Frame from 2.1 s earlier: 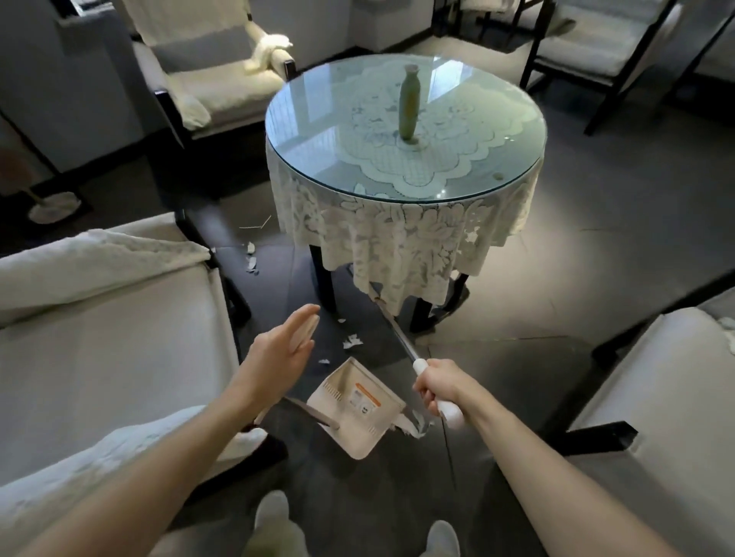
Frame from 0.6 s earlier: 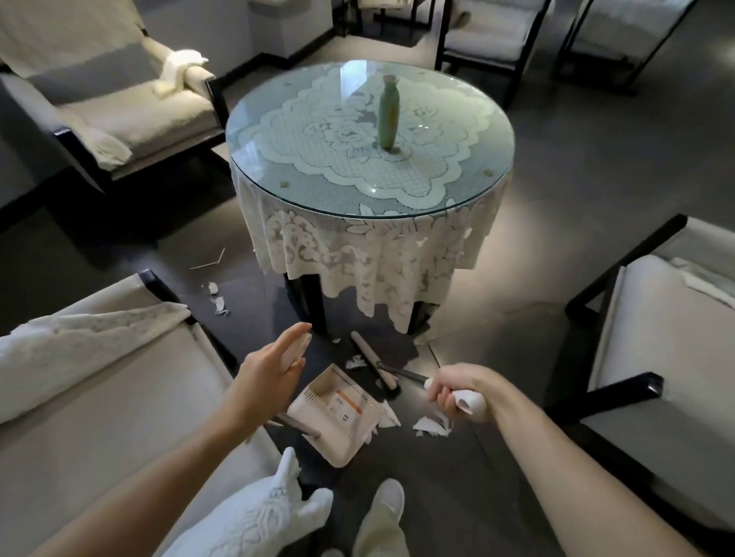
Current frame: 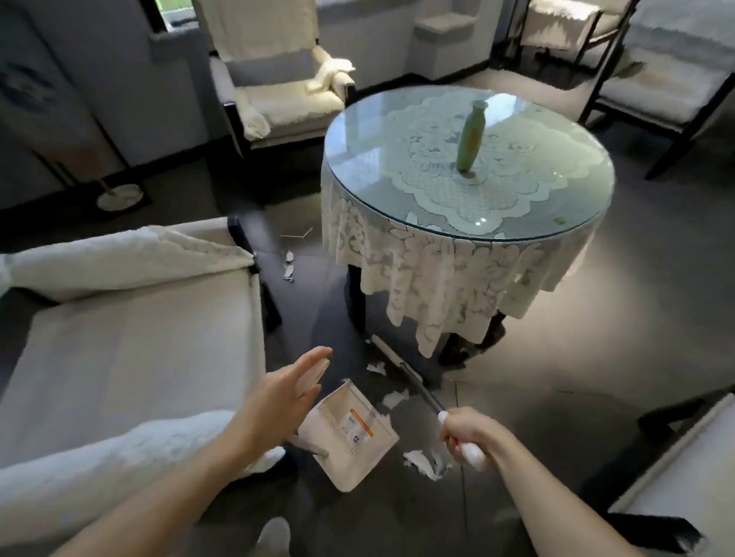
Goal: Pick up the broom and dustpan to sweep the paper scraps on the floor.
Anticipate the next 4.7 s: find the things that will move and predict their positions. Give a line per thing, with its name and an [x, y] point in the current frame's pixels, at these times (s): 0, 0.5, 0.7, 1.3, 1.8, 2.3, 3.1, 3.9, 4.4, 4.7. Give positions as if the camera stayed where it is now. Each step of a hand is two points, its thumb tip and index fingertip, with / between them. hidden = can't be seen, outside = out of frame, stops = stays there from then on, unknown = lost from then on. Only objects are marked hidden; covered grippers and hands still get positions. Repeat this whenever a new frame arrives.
broom with metal pole and white grip: [423, 390] [457, 509] outside [429, 484] [404, 451] outside outside hidden outside hidden
beige long-handled dustpan: [345, 434] outside outside outside outside outside outside hidden hidden hidden
bunch of torn white paper scraps: [421, 463] [409, 461] [409, 503] [401, 528] [401, 528] outside outside hidden hidden hidden
left hand: [323, 382]/[329, 342] outside/[310, 548] outside outside outside outside unknown
right hand: [446, 438]/[439, 434] outside outside [490, 536]/[466, 512] [451, 476]/[436, 457] outside outside unknown

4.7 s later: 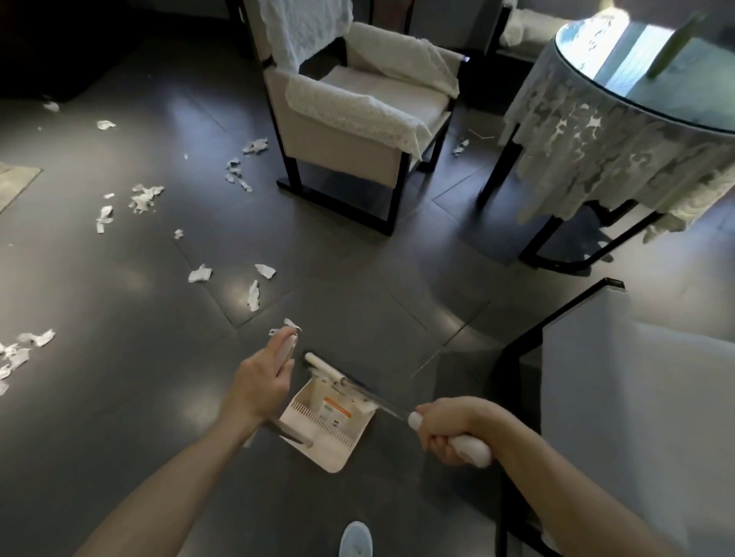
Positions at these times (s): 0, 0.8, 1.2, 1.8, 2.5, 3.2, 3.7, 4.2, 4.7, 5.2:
broom with metal pole and white grip: [385, 405] [341, 456] outside [316, 455] outside outside outside [153, 384] [89, 379] [144, 258]
beige long-handled dustpan: [325, 421] outside outside outside outside outside outside outside [46, 396] [48, 332]
bunch of torn white paper scraps: [342, 390] outside outside outside outside outside outside [16, 487] [81, 394] [75, 339]
left hand: [290, 360]/[295, 328] [144, 510]/[150, 470] [135, 506]/[139, 465] outside outside outside outside outside [25, 332]/[28, 301] [5, 295]/[6, 271]
right hand: [429, 441]/[413, 426] [372, 515]/[368, 487] outside [357, 487]/[352, 488] outside outside outside [192, 418]/[177, 427] [124, 417]/[111, 421] [169, 279]/[169, 282]

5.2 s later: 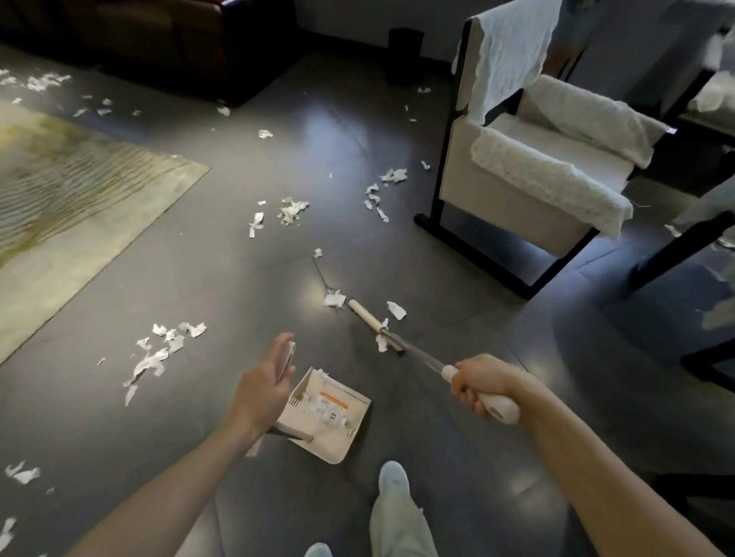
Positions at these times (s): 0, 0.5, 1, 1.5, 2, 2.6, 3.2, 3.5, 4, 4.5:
broom with metal pole and white grip: [420, 355] [425, 303] [396, 344] [370, 265] [369, 260] [306, 277] [169, 250] [119, 256] [18, 314] outside
beige long-handled dustpan: [323, 415] [341, 362] [342, 366] [313, 323] [304, 301] [259, 326] [65, 362] [17, 356] outside outside
bunch of torn white paper scraps: [328, 416] [348, 361] [348, 362] [313, 317] [303, 295] [257, 317] [57, 355] [10, 348] outside outside
cluster of shredded white paper: [161, 351] [161, 351] [161, 351] [161, 351] [161, 351] [161, 351] [161, 351] [161, 351] outside outside
left hand: [290, 365]/[292, 339] [293, 337]/[294, 313] [291, 329]/[285, 308] [270, 306]/[265, 284] [251, 285]/[243, 266] [186, 314]/[173, 293] outside outside outside outside
right hand: [456, 393]/[443, 389] [458, 346]/[455, 344] [445, 372]/[439, 369] [418, 290]/[398, 284] [407, 282]/[405, 279] [377, 272]/[353, 278] [217, 261]/[217, 262] [159, 264]/[164, 266] [72, 294]/[77, 303] outside

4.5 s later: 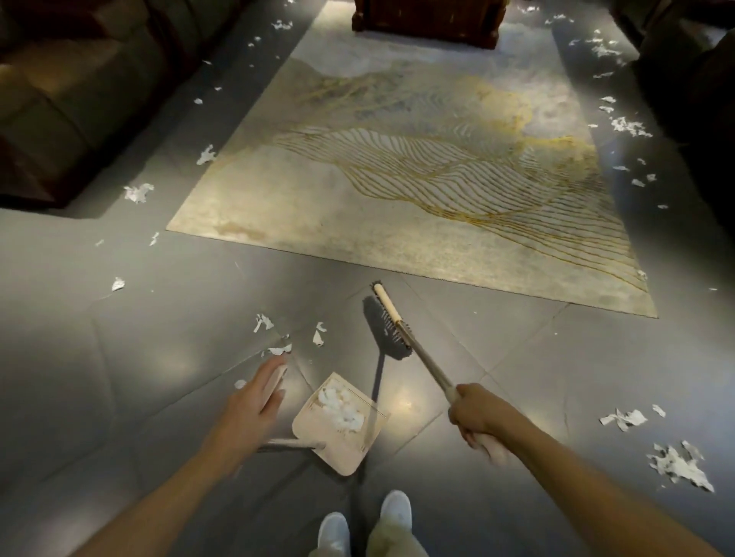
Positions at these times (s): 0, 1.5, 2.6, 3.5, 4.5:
broom with metal pole and white grip: [427, 361] [128, 422] outside [34, 223] outside
beige long-handled dustpan: [336, 423] [83, 449] outside outside outside
bunch of torn white paper scraps: [340, 409] [89, 437] outside outside hidden
cluster of shredded white paper: [340, 407] [89, 435] outside outside hidden
left hand: [282, 386]/[290, 361] [28, 409]/[30, 376] outside outside outside
right hand: [452, 411]/[451, 407] [163, 449]/[170, 443] [34, 496]/[50, 494] [74, 230]/[77, 236] [26, 217]/[41, 227]

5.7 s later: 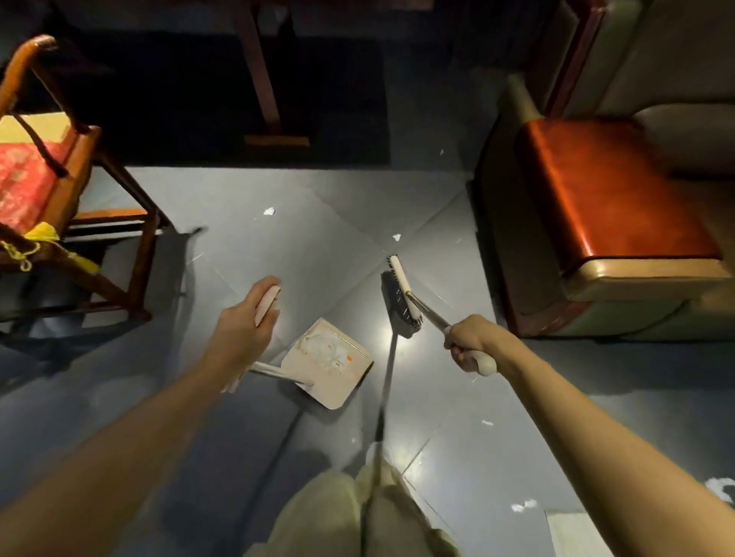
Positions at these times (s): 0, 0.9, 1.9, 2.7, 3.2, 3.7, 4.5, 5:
broom with metal pole and white grip: [427, 312] [389, 152] [278, 99] [279, 89] [397, 67] [452, 43] [413, 50] [372, 23]
beige long-handled dustpan: [324, 363] [334, 174] [231, 140] [231, 116] [324, 87] [385, 60] [369, 32] [351, 43]
bunch of torn white paper scraps: [325, 349] [335, 168] [231, 134] [232, 111] [327, 83] [388, 58] [373, 30] [355, 38]
cluster of shredded white paper: [323, 347] [334, 167] [229, 133] [231, 111] [326, 82] [387, 56] [373, 29] [355, 38]
left hand: [275, 308]/[278, 282] [298, 143]/[294, 129] [178, 111]/[173, 97] [205, 82]/[207, 67] [306, 51]/[311, 38] [371, 27]/[377, 16] [372, 15]/[381, 5] [364, 14]/[375, 5]
right hand: [455, 346]/[451, 344] [409, 170]/[406, 176] [303, 117]/[302, 113] [306, 89]/[307, 104] [409, 80]/[403, 78] [460, 51]/[459, 43] [409, 62]/[406, 73] [376, 28]/[377, 36]

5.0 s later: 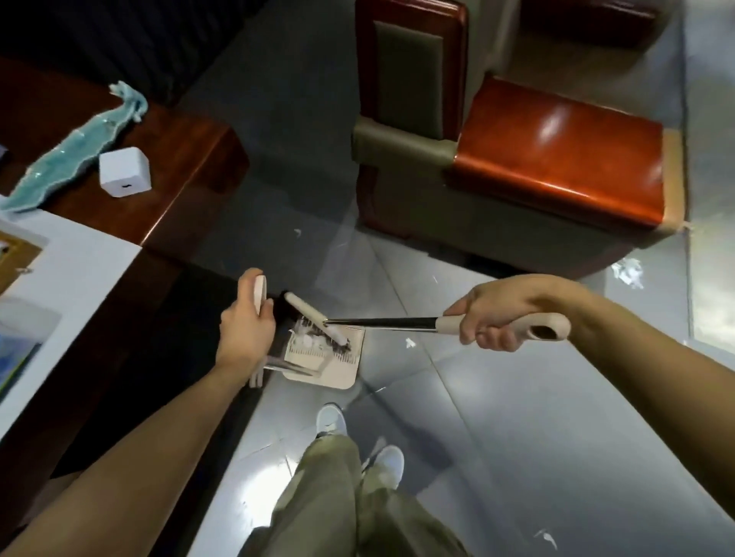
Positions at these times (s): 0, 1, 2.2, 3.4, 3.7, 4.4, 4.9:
broom with metal pole and white grip: [390, 324] [304, 247] [336, 241] [306, 187] [334, 216] [431, 314] [449, 402]
beige long-handled dustpan: [322, 355] [242, 340] [276, 306] [302, 262] [305, 268] [326, 346] [375, 388]
bunch of torn white paper scraps: [314, 342] [238, 330] [275, 294] [297, 252] [300, 259] [331, 336] [380, 376]
cluster of shredded white paper: [311, 341] [236, 329] [273, 293] [294, 252] [297, 259] [329, 334] [378, 372]
left hand: [268, 300]/[258, 270] [196, 287]/[182, 262] [235, 284]/[217, 258] [241, 265]/[223, 243] [238, 264]/[221, 239] [302, 308]/[307, 279] [352, 325]/[368, 302]
right hand: [465, 342]/[443, 334] [328, 269]/[321, 269] [376, 268]/[372, 264] [336, 191]/[337, 199] [370, 214]/[366, 218] [491, 344]/[481, 345] [463, 452]/[452, 449]

